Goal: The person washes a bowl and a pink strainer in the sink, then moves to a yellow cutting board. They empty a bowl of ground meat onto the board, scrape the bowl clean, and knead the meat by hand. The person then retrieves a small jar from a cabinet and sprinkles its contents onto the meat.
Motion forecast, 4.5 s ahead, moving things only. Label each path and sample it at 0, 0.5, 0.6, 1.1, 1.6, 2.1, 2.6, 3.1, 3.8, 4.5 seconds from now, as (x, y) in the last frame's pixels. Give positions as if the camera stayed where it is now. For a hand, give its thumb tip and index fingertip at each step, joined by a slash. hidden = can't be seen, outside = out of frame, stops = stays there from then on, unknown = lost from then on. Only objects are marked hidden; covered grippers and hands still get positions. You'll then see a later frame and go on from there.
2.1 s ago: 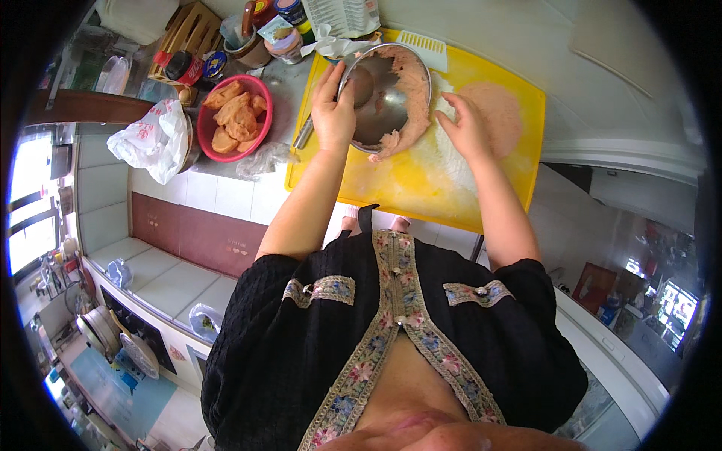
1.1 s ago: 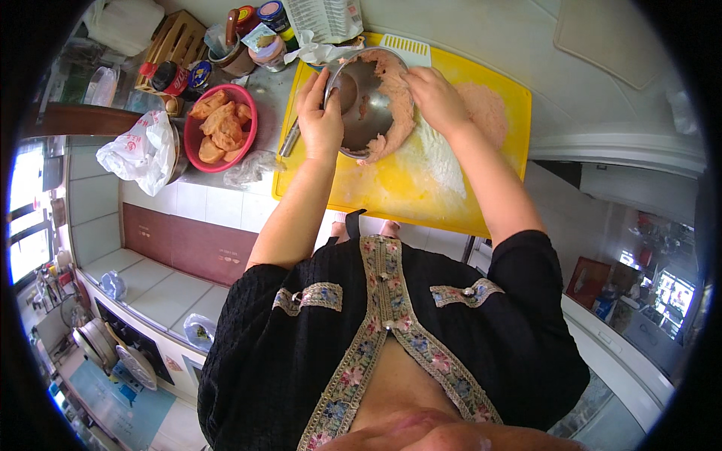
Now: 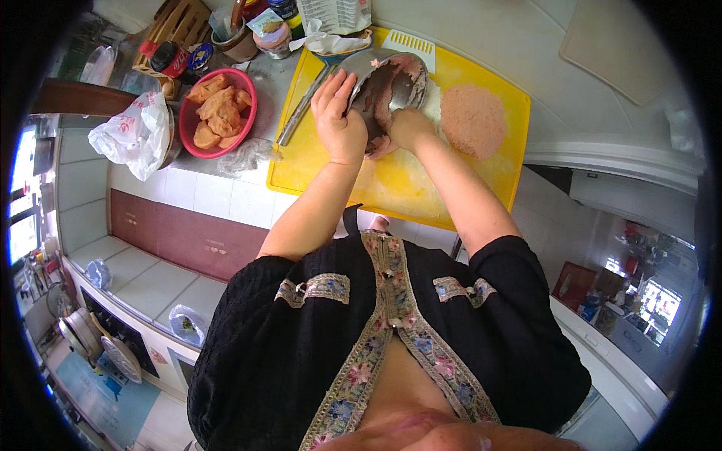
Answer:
stainless steel mixing bowl: (379, 101) (385, 99) (387, 99) (375, 94) (372, 89) (373, 55) (358, 69) (362, 101) (344, 127) (355, 127)
pink ground meat: (385, 122) (393, 145) (408, 137) (479, 119) stops
left hand: (344, 109)/(354, 77) (334, 107)/(340, 76) (338, 107)/(344, 75) (335, 106)/(342, 74) (326, 104)/(324, 72) (317, 81)/(302, 47) (311, 91)/(296, 59) (313, 117)/(303, 86) (310, 93)/(323, 68) (346, 82)/(354, 73)
right hand: (384, 135)/(394, 126) (401, 142)/(403, 127) (428, 134)/(431, 117) (483, 127)/(486, 105) (411, 115)/(414, 108) (399, 115)/(398, 113) (483, 109)/(477, 99) (503, 111)/(498, 97) (393, 110)/(381, 97) (386, 118)/(387, 111)

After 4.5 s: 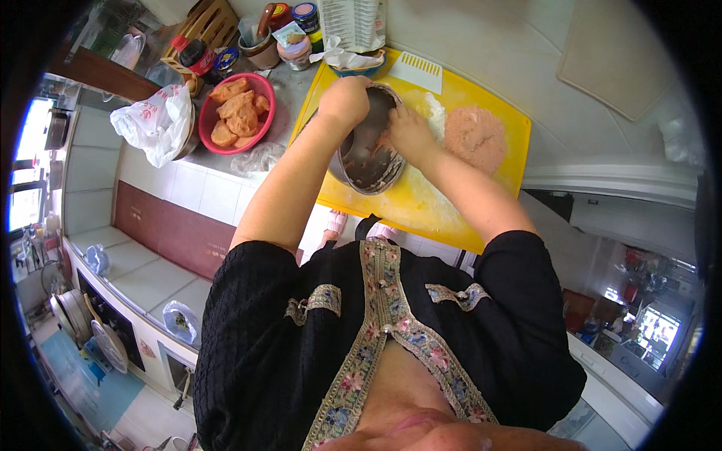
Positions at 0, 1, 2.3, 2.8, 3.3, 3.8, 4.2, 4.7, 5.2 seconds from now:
left hand: (361, 95)/(369, 87) (358, 99)/(371, 87) (357, 97)/(373, 84) (362, 99)/(375, 87) (360, 107)/(377, 91) (323, 116)/(336, 91) (317, 115)/(331, 89) (317, 114)/(329, 89) (311, 119)/(323, 92)
right hand: (395, 133)/(396, 127) (482, 143)/(483, 126) (440, 171)/(439, 159) (416, 150)/(407, 135) (382, 162)/(381, 156) (438, 144)/(434, 131) (452, 170)/(450, 160) (445, 154)/(439, 143) (431, 165)/(425, 148)

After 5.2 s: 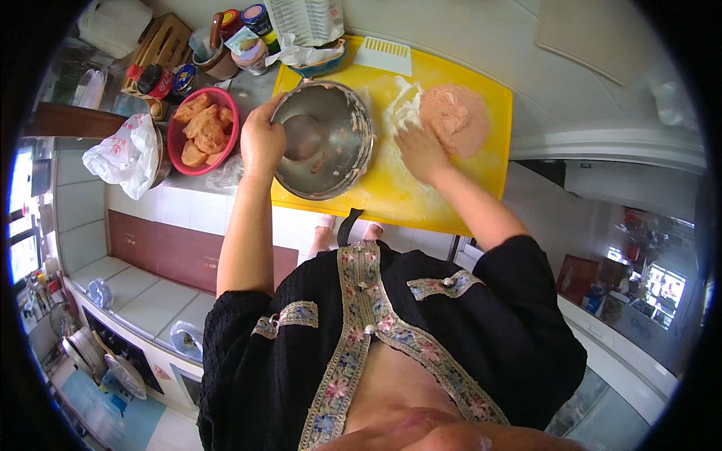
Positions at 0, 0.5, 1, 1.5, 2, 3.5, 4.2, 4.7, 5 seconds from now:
stainless steel mixing bowl: (322, 140) (323, 138) (322, 137) (331, 125) (334, 122) (343, 120) (347, 120) stops
left hand: (273, 126)/(282, 96) (274, 122)/(285, 91) (273, 125)/(280, 95) (295, 111)/(301, 82) (305, 105)/(315, 77) (311, 106)/(318, 75) (319, 109)/(335, 76) (336, 110)/(354, 78) (333, 110)/(349, 78)
right hand: (409, 151)/(401, 134) (411, 141)/(403, 128) (424, 117)/(416, 109) (374, 110)/(370, 103) (372, 130)/(370, 124) (378, 115)/(365, 94) (371, 140)/(366, 128) (372, 149)/(370, 140) (383, 130)/(381, 121)

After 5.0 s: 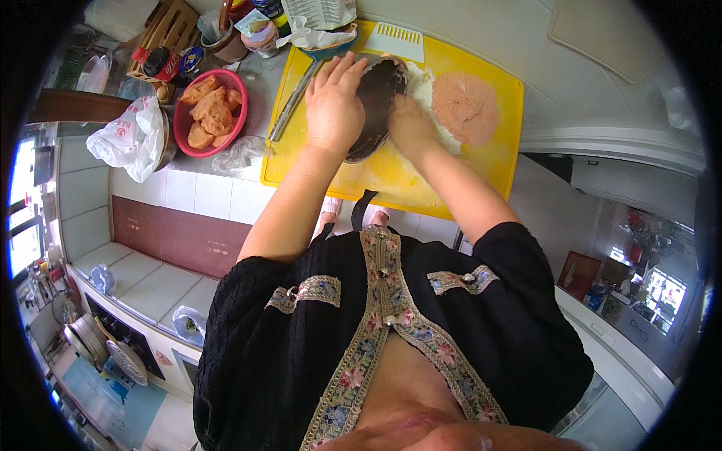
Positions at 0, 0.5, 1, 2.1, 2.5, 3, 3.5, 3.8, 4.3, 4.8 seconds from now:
stainless steel mixing bowl: (364, 106) (365, 109) (369, 111) (360, 110) (350, 113) (354, 118) (353, 122) (361, 122) (356, 120) (371, 117)
left hand: (347, 92)/(365, 61) (344, 98)/(360, 66) (343, 103)/(363, 72) (318, 105)/(330, 69) (306, 118)/(316, 80) (310, 116)/(319, 90) (311, 119)/(314, 98) (320, 115)/(325, 94) (316, 115)/(320, 95) (336, 110)/(346, 89)
right hand: (395, 116)/(394, 107) (369, 153)/(362, 147) (352, 163)/(343, 156) (386, 116)/(376, 104) (323, 147)/(320, 148) (345, 155)/(337, 147) (352, 174)/(343, 169) (358, 161)/(354, 150) (345, 167)/(334, 161) (373, 152)/(376, 144)

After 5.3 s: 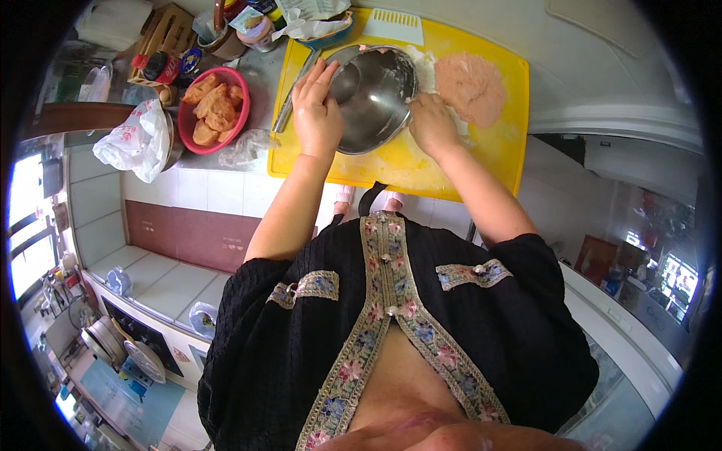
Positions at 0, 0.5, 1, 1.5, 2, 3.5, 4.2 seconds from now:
stainless steel mixing bowl: (368, 98) (353, 97) (339, 96) (327, 114) (346, 104) (354, 93) (350, 104)
left hand: (327, 91)/(337, 65) (312, 87)/(315, 60) (296, 78)/(295, 55) (319, 67)/(332, 55) (321, 107)/(309, 64) (345, 73)/(353, 42) (320, 101)/(332, 63)
right hand: (414, 123)/(409, 109) (453, 101)/(456, 88) (492, 104)/(491, 94) (421, 91)/(417, 81) (391, 124)/(381, 116) (398, 99)/(390, 88) (381, 129)/(378, 125)

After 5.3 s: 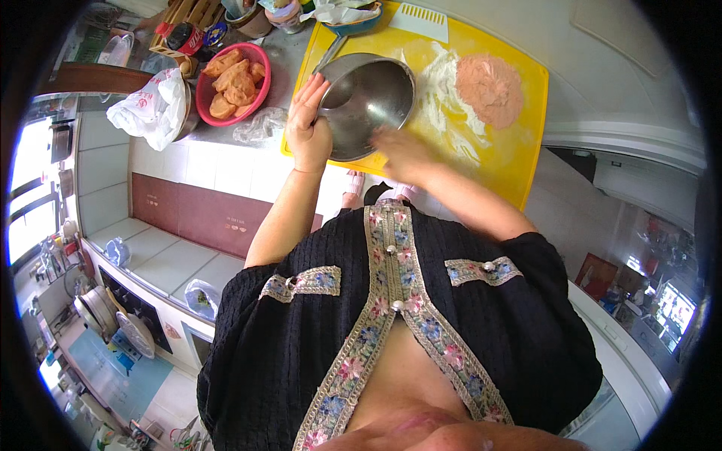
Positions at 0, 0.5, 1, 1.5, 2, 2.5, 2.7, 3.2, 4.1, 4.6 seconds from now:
stainless steel mixing bowl: (361, 106) (342, 106) (326, 119) (334, 94) (331, 126) (330, 94) (332, 104) (332, 105) (321, 101) (323, 101)
left hand: (316, 116)/(328, 83) (300, 117)/(285, 98) (283, 130)/(270, 105) (285, 108)/(278, 80) (296, 79)/(309, 72) (296, 60)/(302, 52) (301, 64)/(305, 58) (303, 63)/(308, 47) (274, 78)/(274, 59) (270, 105)/(268, 82)
right hand: (388, 163)/(370, 139) (372, 171)/(349, 151) (351, 170)/(339, 154) (342, 105)/(344, 94) (333, 89)/(329, 84) (386, 100)/(384, 92) (387, 121)/(384, 111) (395, 42)/(382, 38) (461, 107)/(463, 97) (433, 80)/(430, 60)

